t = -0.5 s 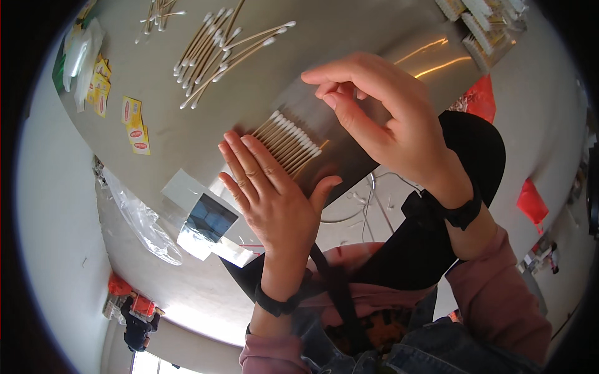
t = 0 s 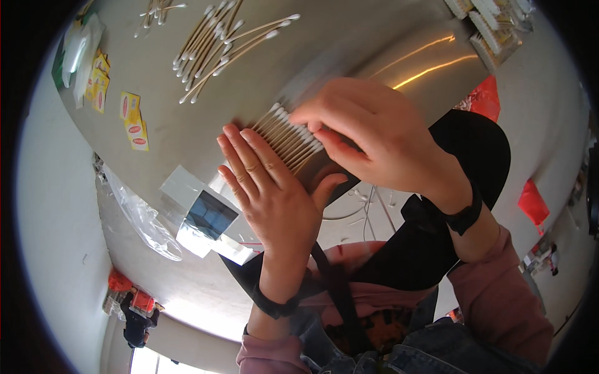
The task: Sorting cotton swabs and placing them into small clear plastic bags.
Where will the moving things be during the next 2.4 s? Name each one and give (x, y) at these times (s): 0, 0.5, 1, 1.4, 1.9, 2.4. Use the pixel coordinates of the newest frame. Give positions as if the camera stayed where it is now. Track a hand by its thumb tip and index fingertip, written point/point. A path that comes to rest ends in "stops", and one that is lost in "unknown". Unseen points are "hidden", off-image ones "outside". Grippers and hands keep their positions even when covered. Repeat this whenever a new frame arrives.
row of aligned cotton swabs: (284, 139) (284, 139) (284, 139) (284, 139) (281, 147) (236, 184)
single swab with a bare tip: (308, 159) (263, 115) hidden hidden hidden hidden
left hand: (344, 169)/(244, 129) (311, 150)/(255, 119) (342, 163)/(252, 127) (331, 239)/(318, 243) (303, 267)/(296, 273) (187, 227)/(175, 186)
right hand: (324, 128)/(309, 119) (280, 147)/(267, 137) (520, 122)/(526, 114) (506, 96)/(505, 57) (261, 111)/(217, 85) (217, 156)/(179, 136)

